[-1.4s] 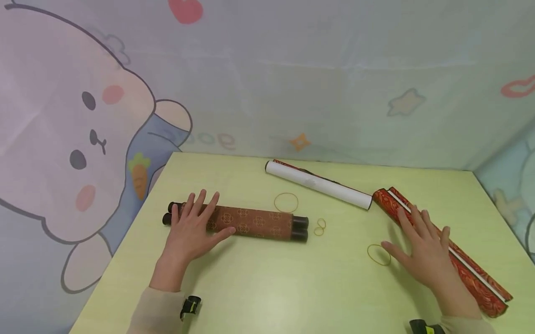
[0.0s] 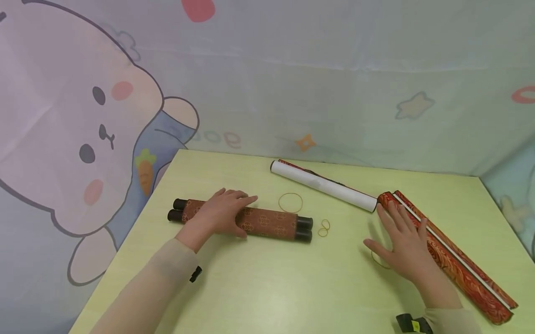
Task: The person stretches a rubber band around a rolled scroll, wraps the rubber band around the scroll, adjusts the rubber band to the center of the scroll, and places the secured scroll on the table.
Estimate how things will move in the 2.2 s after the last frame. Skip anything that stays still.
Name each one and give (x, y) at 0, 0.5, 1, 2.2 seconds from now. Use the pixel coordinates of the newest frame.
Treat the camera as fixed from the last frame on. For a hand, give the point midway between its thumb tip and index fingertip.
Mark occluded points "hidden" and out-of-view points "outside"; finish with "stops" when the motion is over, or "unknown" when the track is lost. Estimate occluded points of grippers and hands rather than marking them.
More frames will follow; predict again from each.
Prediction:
left hand: (251, 213) (250, 217) (254, 218) (283, 192)
right hand: (363, 218) (356, 218) (338, 219) unknown

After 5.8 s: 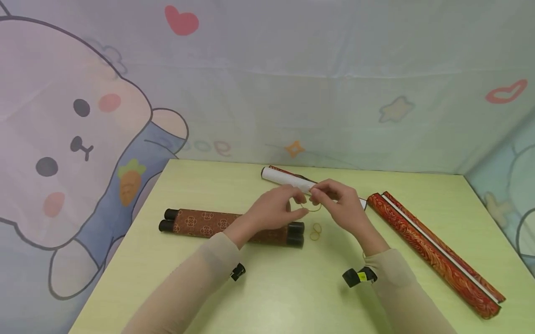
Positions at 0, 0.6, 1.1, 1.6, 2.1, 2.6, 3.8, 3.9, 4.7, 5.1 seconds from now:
brown patterned scroll with black ends: (232, 227) (232, 227) (232, 227) (232, 227) (232, 227) (232, 227) (232, 227) (232, 227) (234, 219) (236, 213)
yellow rubber band: hidden (307, 202) (306, 201) (317, 193) (318, 194) (325, 194) (325, 205) (326, 205) stops

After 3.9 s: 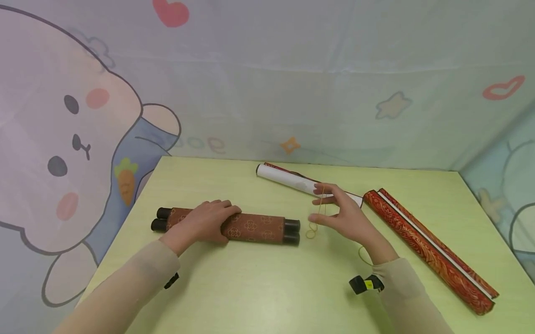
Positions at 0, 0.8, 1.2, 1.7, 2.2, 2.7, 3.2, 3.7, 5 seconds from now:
brown patterned scroll with black ends: (227, 226) (229, 218) (231, 212) (235, 210) (236, 210) (242, 210) (246, 211) (252, 210) (262, 199)
yellow rubber band: (322, 203) (322, 207) (322, 207) (313, 209) (312, 207) (304, 209) (309, 208) (313, 205) (310, 186)
left hand: (235, 223) (238, 217) (240, 211) (243, 208) (244, 209) (248, 209) (252, 210) (255, 208) (265, 200)
right hand: (307, 198) (306, 205) (309, 207) (304, 209) (302, 208) (294, 208) (301, 204) (309, 196) (296, 201)

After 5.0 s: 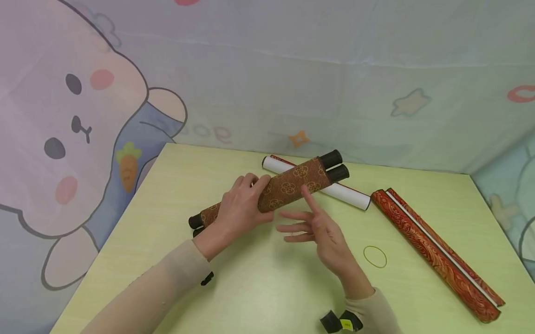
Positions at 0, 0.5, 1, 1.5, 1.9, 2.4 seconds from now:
brown patterned scroll with black ends: (268, 194) (268, 192) (267, 194) (260, 196) stops
yellow rubber band: (320, 184) (328, 188) (329, 198) (327, 199) stops
right hand: (305, 198) (323, 193) (333, 196) (332, 196) (333, 194) (330, 190)

